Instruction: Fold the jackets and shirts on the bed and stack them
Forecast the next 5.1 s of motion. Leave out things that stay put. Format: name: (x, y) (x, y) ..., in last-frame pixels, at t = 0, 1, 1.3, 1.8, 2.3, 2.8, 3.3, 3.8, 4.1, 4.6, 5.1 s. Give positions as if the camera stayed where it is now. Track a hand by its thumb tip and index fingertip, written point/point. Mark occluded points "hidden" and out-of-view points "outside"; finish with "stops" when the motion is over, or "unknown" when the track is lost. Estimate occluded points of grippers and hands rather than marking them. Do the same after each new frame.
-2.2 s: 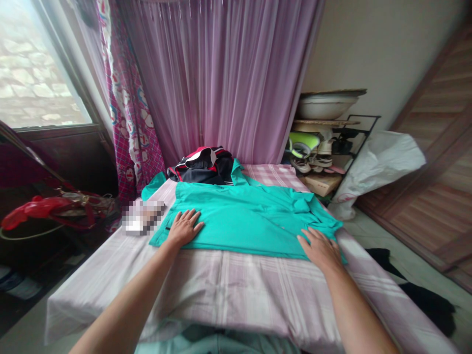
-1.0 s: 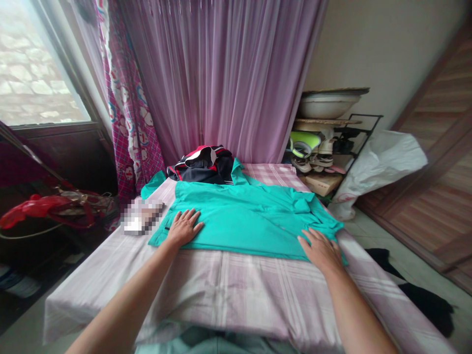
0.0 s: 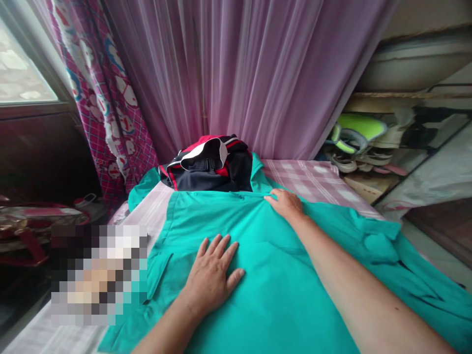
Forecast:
teal jacket: (269, 270) (242, 244) (241, 245) (239, 245) (245, 246) (260, 263) (273, 274) (286, 274) (281, 272) (282, 271) (293, 275)
left hand: (243, 273)/(239, 244) (245, 274)/(240, 245) (243, 272)/(239, 244) (243, 272)/(239, 245) (243, 272)/(240, 245) (245, 273)/(240, 244) (243, 268)/(239, 241) (242, 265)/(237, 240) (241, 263)/(237, 239) (240, 262)/(236, 239) (243, 269)/(237, 246)
right hand: (264, 199)/(267, 198) (194, 195)/(195, 191) (189, 193)/(196, 193) (194, 184)/(197, 181) (215, 201)/(211, 196) (251, 208)/(247, 198) (263, 246)/(259, 234) (266, 241)/(260, 234) (318, 220)/(307, 221) (351, 217)/(338, 215) (344, 217)/(336, 215)

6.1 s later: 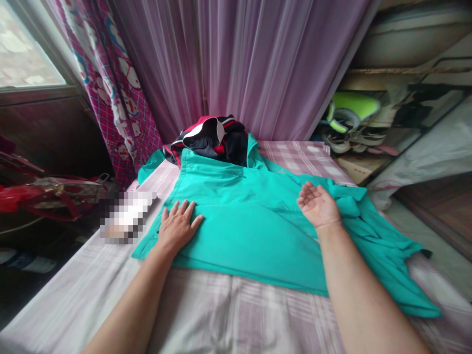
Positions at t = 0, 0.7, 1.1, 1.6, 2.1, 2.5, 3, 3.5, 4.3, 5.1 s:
left hand: (201, 217)/(194, 203) (200, 213)/(197, 202) (218, 227)/(217, 212) stops
right hand: (315, 185)/(311, 183) (314, 184)/(310, 183) (312, 184)/(309, 183) (286, 183)/(285, 182) (242, 213)/(237, 209) (260, 196)/(257, 196) (261, 195)/(260, 196) (255, 201)/(250, 203) (306, 204)/(300, 203) (277, 204)/(271, 200)

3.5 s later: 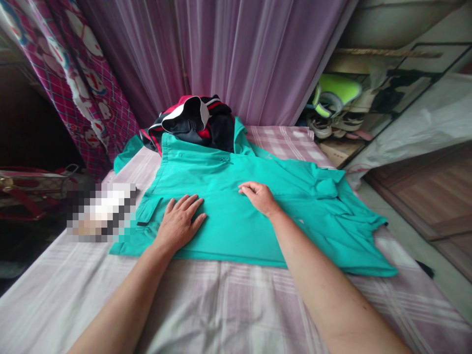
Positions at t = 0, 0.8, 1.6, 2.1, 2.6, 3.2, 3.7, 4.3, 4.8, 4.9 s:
left hand: (204, 215)/(204, 200) (205, 215)/(204, 200) (205, 214)/(204, 200) (203, 213)/(204, 199) (185, 206)/(180, 194) stops
right hand: (242, 188)/(237, 189) (290, 187)/(285, 187) (263, 189)/(257, 186) (254, 198)/(247, 197) stops

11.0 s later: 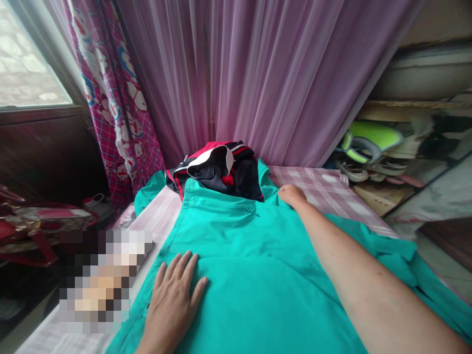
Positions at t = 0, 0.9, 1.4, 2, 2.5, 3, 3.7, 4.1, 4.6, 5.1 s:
teal jacket: (262, 270) (265, 271) (266, 270) (264, 264) (264, 265) (261, 264) (267, 271) (279, 311) (276, 296) (276, 296)
right hand: (281, 192)/(280, 195) (241, 192)/(241, 194) (243, 214)/(246, 210) (242, 191)/(242, 186) (229, 197)/(230, 192) (249, 180)/(247, 172) (314, 166)/(309, 168) (349, 277)/(354, 286) (373, 252)/(381, 243) (378, 261)/(374, 246)

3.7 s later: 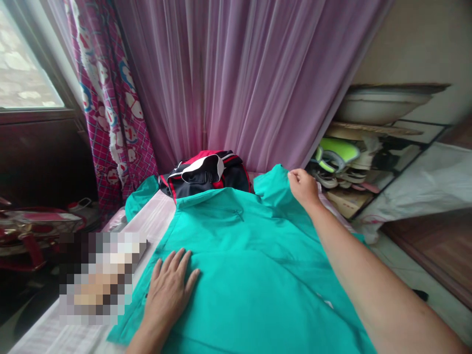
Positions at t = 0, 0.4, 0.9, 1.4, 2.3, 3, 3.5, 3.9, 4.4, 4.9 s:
teal jacket: (251, 261) (259, 290) (257, 281) (257, 282) (260, 283) (256, 284) (248, 275) (254, 276) (256, 279) (253, 277)
left hand: (196, 270)/(191, 252) (186, 258)/(182, 240) (173, 234)/(184, 227) (169, 247)/(179, 246) (194, 241)/(195, 237) (192, 227)/(189, 227) unknown
right hand: (289, 174)/(286, 175) (307, 256)/(312, 264) (332, 242)/(339, 235) (337, 250)/(336, 239) (296, 245)/(287, 245) (321, 240)/(319, 242) (317, 220)/(325, 224) (313, 226)/(308, 219) (331, 279)/(319, 283) (277, 233)/(276, 222)

